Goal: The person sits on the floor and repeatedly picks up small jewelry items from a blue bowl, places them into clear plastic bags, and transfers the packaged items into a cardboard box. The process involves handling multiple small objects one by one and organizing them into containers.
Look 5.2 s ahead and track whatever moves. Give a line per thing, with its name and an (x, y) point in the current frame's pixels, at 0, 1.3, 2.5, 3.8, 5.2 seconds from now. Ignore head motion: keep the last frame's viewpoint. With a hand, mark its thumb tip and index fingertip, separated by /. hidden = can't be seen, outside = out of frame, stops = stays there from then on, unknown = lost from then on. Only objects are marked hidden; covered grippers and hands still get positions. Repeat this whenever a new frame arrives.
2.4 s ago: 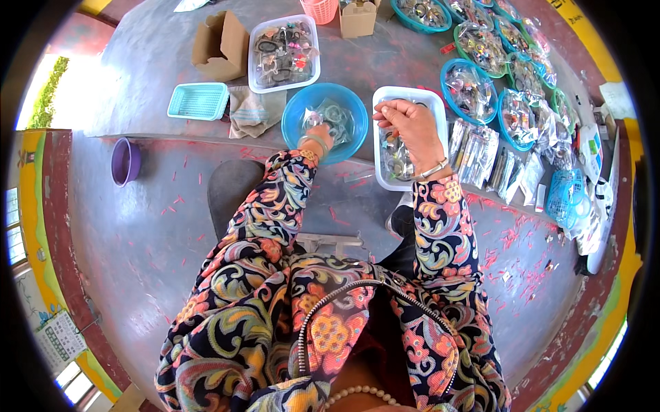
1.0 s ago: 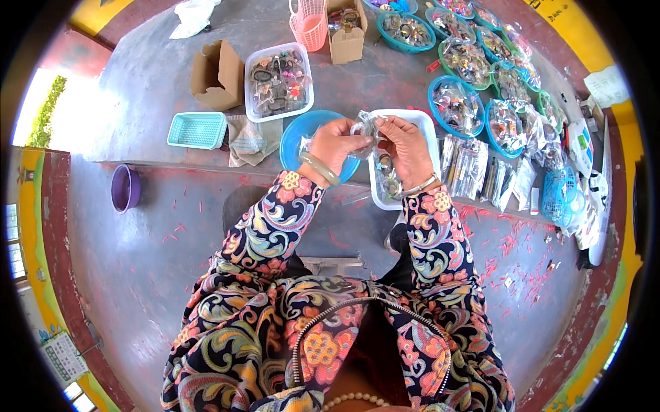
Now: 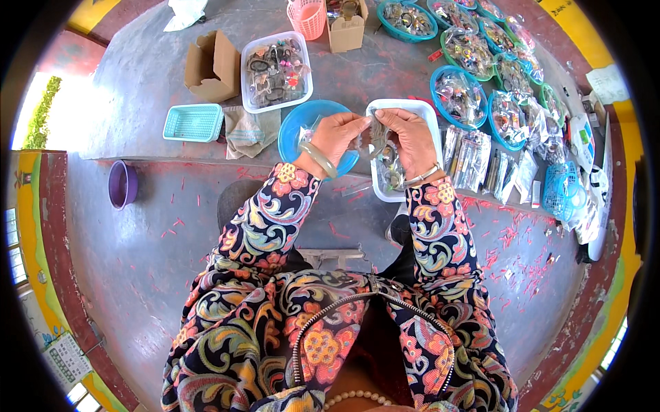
bagged gray hair tie: (375, 136) (374, 129) (366, 123) (385, 125) (440, 120)
left hand: (366, 121)/(370, 128) (376, 131)/(372, 135) (375, 141)/(375, 132) (361, 108)/(367, 115) (344, 101)/(357, 106)
right hand: (382, 113)/(380, 115) (380, 114)/(375, 117) (379, 118)/(376, 118) (408, 103)/(404, 102) (446, 125)/(444, 127)

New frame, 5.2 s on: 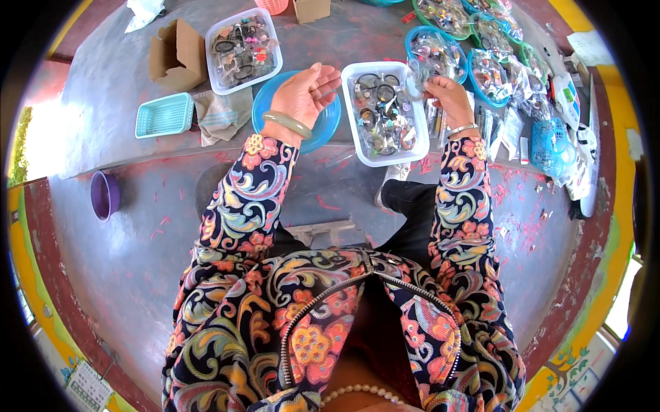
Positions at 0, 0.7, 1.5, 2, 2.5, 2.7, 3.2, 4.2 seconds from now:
bagged gray hair tie: (420, 78) (386, 124) hidden hidden hidden hidden hidden hidden
bagged pale green hair tie: hidden hidden (302, 101) (302, 101) (302, 101) (301, 101) (327, 69) (365, 85)
left hand: (315, 66)/(330, 71) (315, 70)/(327, 75) (273, 59)/(285, 62) (284, 100)/(281, 101) (295, 106)/(283, 95) (299, 106)/(291, 99) (315, 73)/(309, 72) (340, 71)/(353, 75)
right hand: (426, 84)/(425, 85) (398, 118)/(393, 117) (387, 101)/(382, 99) (367, 102)/(362, 102) (363, 107)/(360, 107) (359, 108)/(357, 109) (367, 82)/(369, 78) (390, 67)/(382, 67)

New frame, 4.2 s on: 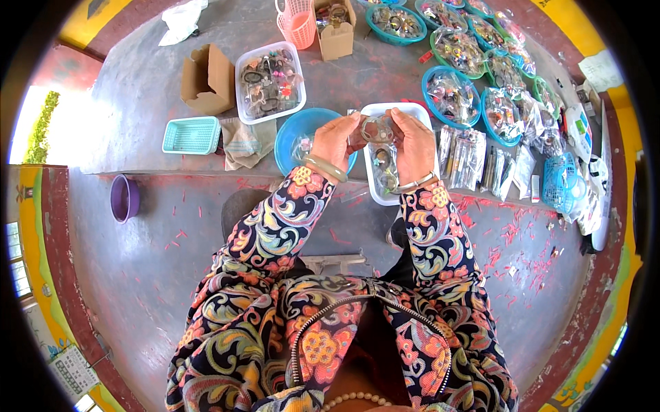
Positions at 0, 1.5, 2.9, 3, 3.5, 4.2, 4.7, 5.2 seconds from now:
bagged pale green hair tie: (376, 129) (363, 119) (373, 123) (373, 123) (376, 125) (363, 120) (370, 129) (367, 132)
left hand: (354, 114)/(367, 119) (348, 114)/(348, 113) (354, 122)/(357, 124) (356, 122)/(356, 125) (370, 131)/(365, 128) (354, 122)/(354, 120) stops
right hand: (400, 112)/(394, 111) (375, 129)/(374, 131) (380, 121)/(375, 121) (380, 120)/(375, 121) (393, 115)/(388, 117) (374, 129)/(372, 130) (382, 125)/(377, 124) (375, 127)/(373, 130)

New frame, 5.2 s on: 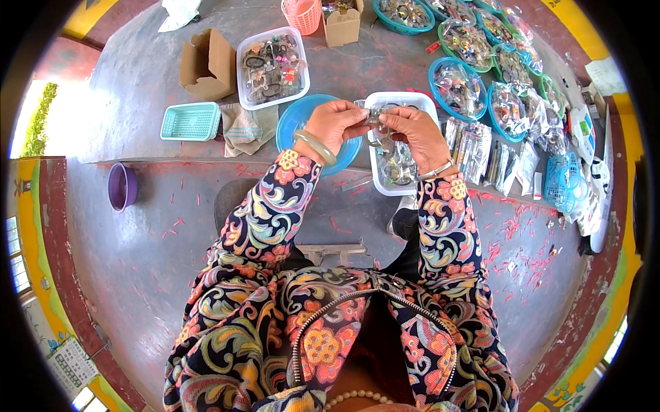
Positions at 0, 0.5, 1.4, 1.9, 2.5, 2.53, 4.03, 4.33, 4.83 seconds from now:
bagged pale green hair tie: (375, 121) (375, 119) (381, 126) (370, 111) (370, 113) (370, 113) (389, 108) (374, 99) (371, 99)
left hand: (362, 110)/(364, 111) (362, 109)/(366, 108) (370, 115)/(373, 118) (362, 109)/(364, 111) (364, 108)/(366, 110) (365, 109)/(367, 112) (357, 101)/(360, 108) (356, 97)/(365, 104) (351, 99)/(356, 98)
right hand: (384, 116)/(382, 119) (387, 115)/(383, 115) (385, 111)/(385, 112) (390, 108)/(384, 113) (387, 110)/(383, 114) (388, 109)/(383, 113) (402, 106)/(402, 96) (392, 119)/(381, 105) (392, 107)/(387, 106)

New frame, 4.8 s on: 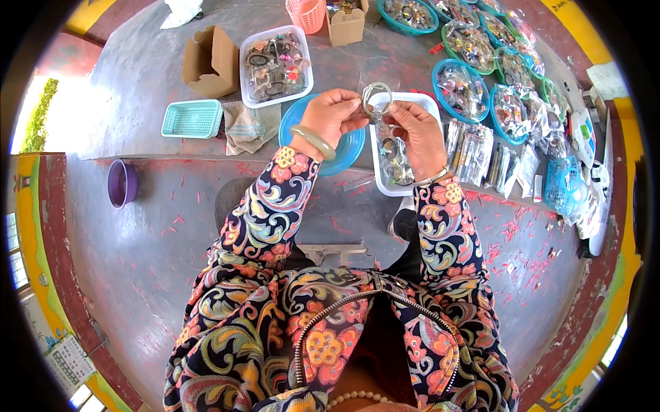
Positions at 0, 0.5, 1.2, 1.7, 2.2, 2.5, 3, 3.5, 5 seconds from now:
bagged pale green hair tie: (376, 100) (378, 105) (442, 95) (404, 119) (394, 115) (394, 115) (394, 115) (394, 115) hidden
bagged brown hair tie with pink charm: hidden hidden hidden hidden hidden (324, 140) (324, 140) (323, 134) (373, 106)
left hand: (356, 99)/(361, 98) (362, 101)/(366, 102) (351, 96)/(357, 97) (350, 96)/(358, 99) (350, 93)/(358, 97) (343, 90)/(352, 94) (312, 83)/(319, 84) (314, 135)/(308, 137) (366, 114)/(366, 113)
right hand: (397, 108)/(391, 107) (393, 112)/(389, 111) (453, 102)/(449, 102) (415, 119)/(415, 120) (408, 122)/(404, 122) (398, 125)/(395, 122) (389, 121)/(382, 118) (382, 129)/(377, 126) (381, 113)/(379, 112)

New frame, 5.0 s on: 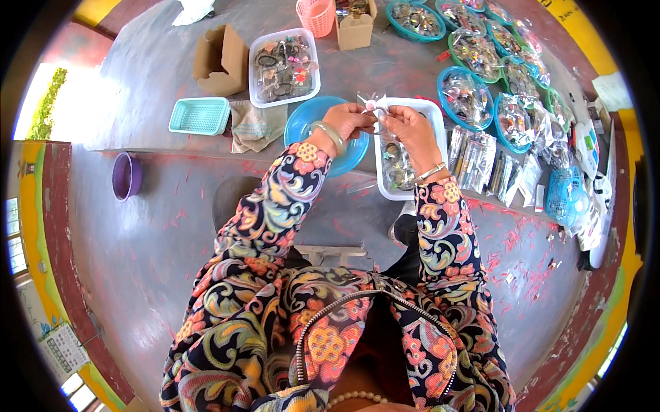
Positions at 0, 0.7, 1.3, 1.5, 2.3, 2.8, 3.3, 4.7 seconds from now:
bagged brown hair tie with pink charm: (374, 110) (385, 127) (378, 128) (378, 124) (380, 128) (382, 127) (379, 119) (361, 109)
left hand: (368, 117)/(368, 117) (372, 115)/(373, 116) (371, 114)/(371, 114) (370, 114)/(372, 112) (365, 105)/(373, 109) (376, 115)/(378, 120) (372, 113)/(372, 112) (343, 91)/(354, 98)
right hand: (382, 117)/(381, 116) (386, 119)/(381, 118) (376, 123)/(377, 127) (383, 114)/(383, 119) (393, 107)/(388, 108) (394, 105)/(389, 107) (386, 111)/(383, 113) (380, 128)/(368, 105)

